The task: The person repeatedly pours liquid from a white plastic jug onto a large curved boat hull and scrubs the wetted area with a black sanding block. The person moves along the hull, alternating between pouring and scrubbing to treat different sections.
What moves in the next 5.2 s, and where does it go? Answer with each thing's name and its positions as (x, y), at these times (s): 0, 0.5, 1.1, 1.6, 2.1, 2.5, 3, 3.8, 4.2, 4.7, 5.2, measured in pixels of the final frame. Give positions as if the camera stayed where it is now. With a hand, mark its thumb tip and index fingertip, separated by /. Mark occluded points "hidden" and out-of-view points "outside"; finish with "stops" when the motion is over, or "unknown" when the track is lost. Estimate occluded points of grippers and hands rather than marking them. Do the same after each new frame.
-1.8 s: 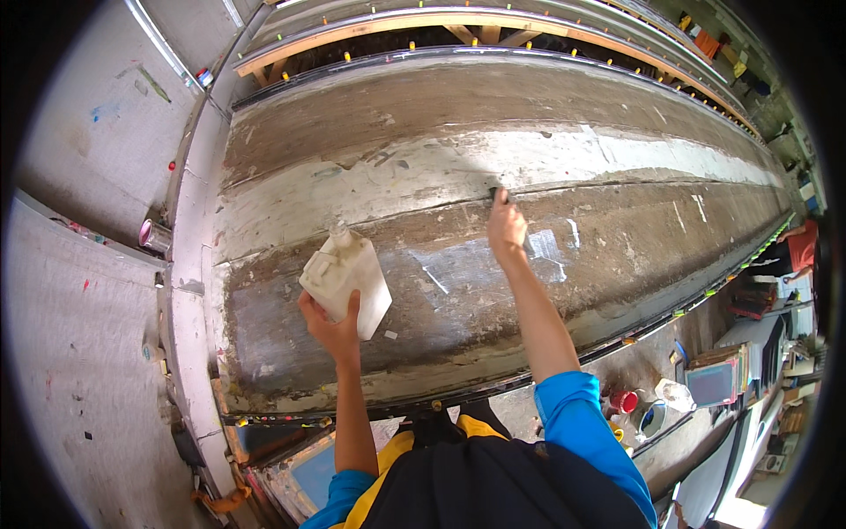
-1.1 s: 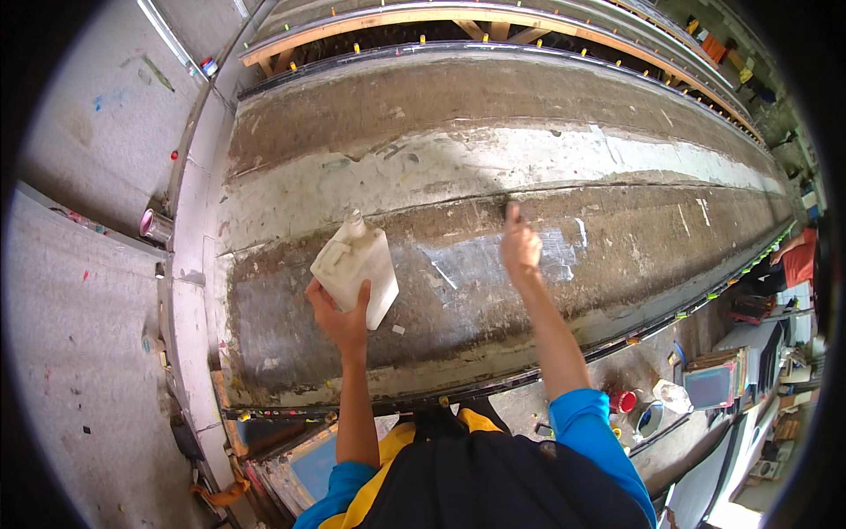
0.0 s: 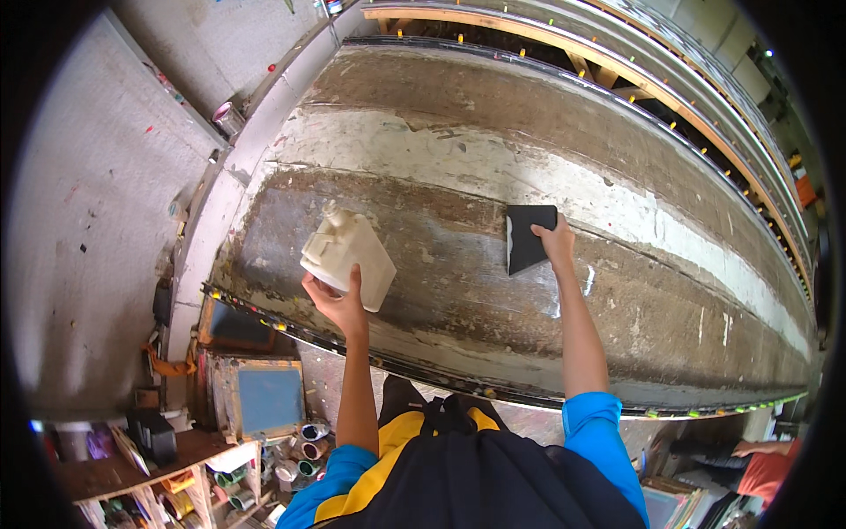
white plastic jug: (348, 258) (365, 280) (345, 265) (345, 228) (380, 225) (400, 235) (451, 252) (430, 241) (389, 220) (403, 217) (411, 225)
flat black sanding block: (530, 237) (449, 228) (479, 222) (469, 231) (495, 243) (547, 271) (557, 274) (610, 265) (525, 222) (538, 270) (566, 233)
left hand: (356, 267)/(320, 265) (374, 289)/(334, 290) (353, 273)/(318, 274) (353, 242)/(317, 233) (386, 240)/(349, 224) (409, 251)/(369, 235) (454, 266)/(417, 249) (434, 256)/(396, 235) (394, 235)/(358, 216) (408, 230)/(371, 211) (417, 239)/(379, 220)
right hand: (531, 225)/(549, 213) (448, 218)/(465, 194) (483, 212)/(509, 203) (473, 222)/(502, 212) (500, 233)/(533, 217) (552, 262)/(580, 250) (565, 267)/(587, 249) (599, 275)/(616, 255) (516, 230)/(527, 203) (543, 283)/(548, 253) (570, 244)/(582, 222)

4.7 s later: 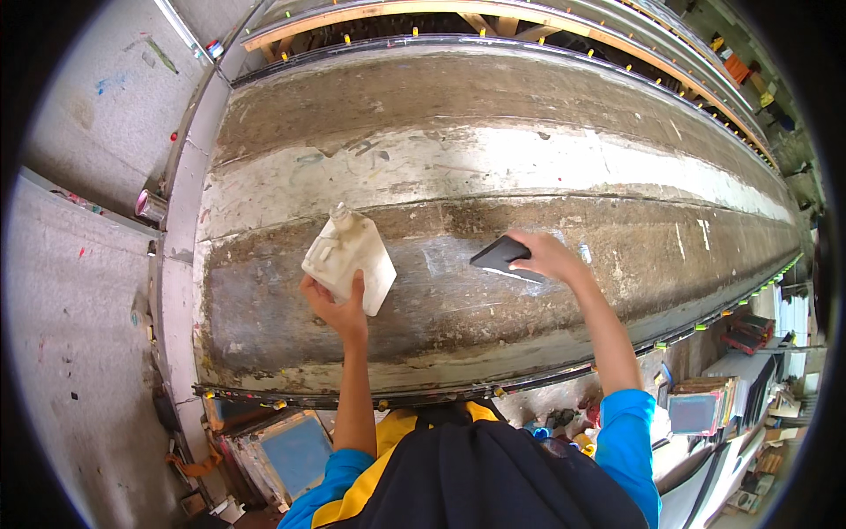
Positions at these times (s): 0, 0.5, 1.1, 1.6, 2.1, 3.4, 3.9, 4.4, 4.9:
white plastic jug: (349, 259) (361, 265) (348, 258) (345, 259) (330, 273) (269, 276) (258, 275) (263, 274) (267, 274)
flat black sanding block: (504, 255) (519, 205) (543, 207) (427, 221) (447, 217) (380, 221) (394, 240) (400, 233) (408, 219)
left hand: (360, 271)/(316, 265) (372, 277)/(327, 273) (358, 271)/(314, 264) (354, 271)/(311, 265) (340, 284)/(301, 277) (280, 288)/(247, 285) (269, 286)/(237, 281) (274, 285)/(242, 282) (276, 284)/(244, 280)
right hand: (513, 267)/(507, 235) (527, 215)/(532, 187) (549, 220)/(555, 203) (439, 228)/(439, 223) (457, 233)/(459, 221) (394, 225)/(386, 203) (402, 246)/(393, 214) (409, 248)/(393, 237) (421, 232)/(408, 223)

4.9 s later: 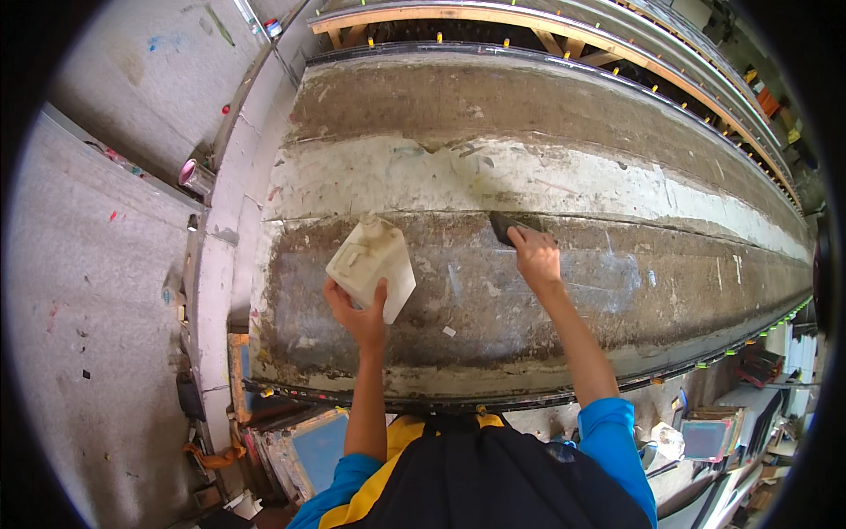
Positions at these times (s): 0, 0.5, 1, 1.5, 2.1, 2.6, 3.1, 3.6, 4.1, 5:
white plastic jug: (371, 267) (342, 271) (335, 265) (331, 270) (330, 279) (330, 273) (323, 274) (432, 269) (504, 287) (478, 286)
flat black sanding block: (513, 229) (497, 226) (524, 228) (436, 225) (465, 219) (542, 218) (428, 222) (639, 266) (581, 239) (552, 244)
left hand: (383, 280)/(341, 271) (352, 285)/(315, 278) (345, 277)/(307, 271) (343, 283)/(304, 278) (344, 293)/(304, 288) (340, 288)/(302, 283) (331, 288)/(293, 280) (441, 283)/(397, 269) (508, 300)/(471, 292) (484, 299)/(446, 293)
right hand: (524, 242)/(514, 233) (505, 244)/(509, 221) (523, 228)/(539, 204) (448, 239)/(445, 214) (467, 218)/(461, 187) (542, 231)/(554, 206) (431, 229)/(443, 204) (642, 259)/(659, 245) (586, 237)/(591, 215) (557, 261)/(561, 242)

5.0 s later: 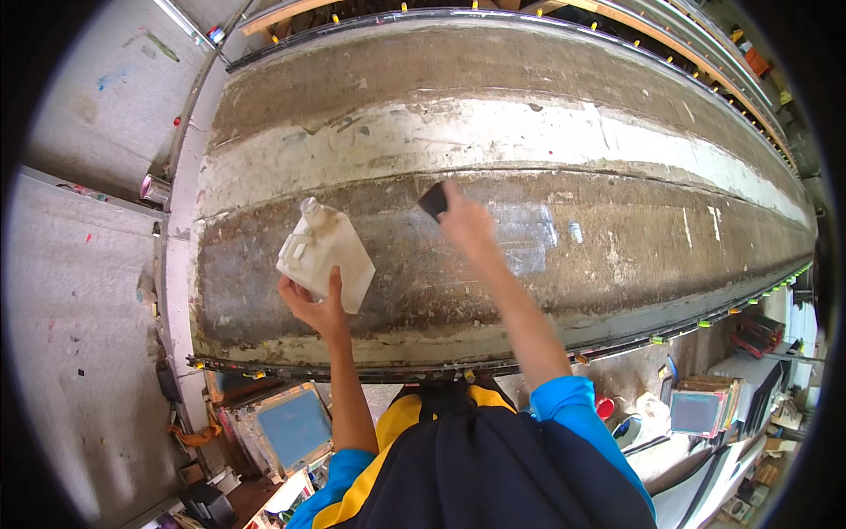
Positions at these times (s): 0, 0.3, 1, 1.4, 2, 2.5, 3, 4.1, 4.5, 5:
white plastic jug: (326, 255) (351, 242) (336, 269) (330, 308) (321, 323) (341, 307) (352, 319) (315, 324) (282, 314) (287, 314)
flat black sanding block: (436, 204) (585, 230) (495, 213) (464, 320) (512, 273) (535, 287) (530, 303) (498, 297) (410, 288) (541, 266)
left hand: (333, 268)/(295, 265) (354, 258)/(314, 248) (345, 285)/(302, 276) (336, 320)/(299, 316) (332, 339)/(290, 330) (352, 323)/(327, 287) (370, 325)/(377, 302) (340, 327)/(326, 298) (287, 324)/(254, 304) (293, 328)/(257, 314)
right hand: (441, 222)/(449, 201) (576, 221)/(595, 201) (508, 234)/(504, 223) (479, 335)/(460, 325) (522, 294)/(525, 273) (535, 286)/(569, 269) (532, 301)/(566, 287) (502, 292)/(536, 273) (408, 277)/(438, 248) (538, 281)/(551, 262)

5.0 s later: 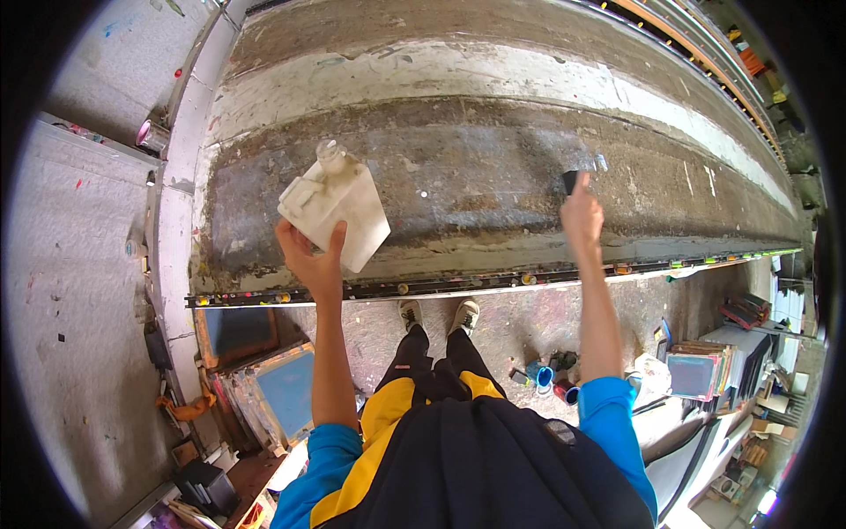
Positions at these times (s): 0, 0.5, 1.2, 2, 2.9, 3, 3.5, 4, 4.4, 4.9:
white plastic jug: (334, 208) (302, 217) (333, 207) (324, 210) (340, 195) (335, 195) (332, 195) (325, 197) (329, 207) (409, 205)
flat black sanding block: (572, 184) (426, 177) (501, 199) (506, 194) (491, 199) (454, 216) (480, 229) (444, 218) (445, 206) (581, 207)
left hand: (341, 222)/(296, 210) (315, 229)/(272, 223) (341, 219)/(298, 209) (334, 222)/(289, 213) (351, 209)/(306, 197) (346, 209)/(302, 198) (344, 210)/(299, 197) (338, 213)/(293, 196) (342, 223)/(298, 209) (422, 222)/(374, 203)
right hand: (570, 198)/(581, 180) (454, 188)/(438, 167) (524, 212)/(511, 195) (507, 187)/(528, 170) (496, 215)/(495, 206) (459, 233)/(454, 224) (500, 239)/(487, 229) (465, 234)/(463, 212) (448, 195)/(476, 171) (583, 196)/(603, 178)

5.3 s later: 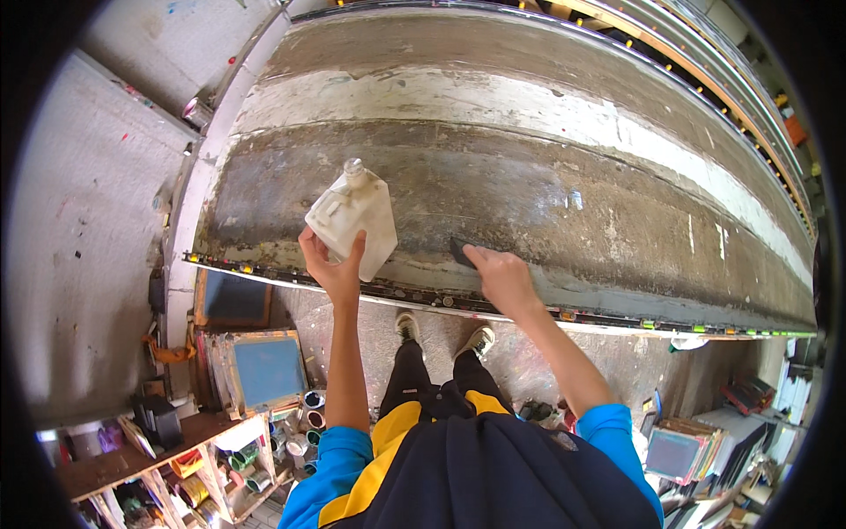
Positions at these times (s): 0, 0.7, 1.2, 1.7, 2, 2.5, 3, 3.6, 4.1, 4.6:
white plastic jug: (352, 220) (337, 216) (326, 212) (322, 213) (315, 215) (308, 218) (311, 220) (328, 207) (401, 197) (483, 224)
flat black sanding block: (467, 253) (428, 210) (429, 219) (418, 219) (451, 220) (425, 243) (417, 234) (506, 230) (524, 226) (636, 253)
left hand: (363, 232)/(322, 221) (350, 231)/(309, 220) (338, 227)/(298, 217) (335, 227)/(296, 217) (327, 231)/(289, 221) (322, 234)/(283, 224) (323, 235)/(286, 226) (340, 223)/(301, 209) (406, 215)/(372, 180) (502, 243)/(507, 201)
right hand: (489, 263)/(474, 245) (448, 224)/(429, 207) (444, 237)/(423, 222) (418, 209)/(432, 177) (448, 211)/(463, 178) (444, 264)/(418, 249) (435, 251)/(432, 225) (512, 220)/(531, 194) (535, 247)/(532, 231) (639, 259)/(659, 250)

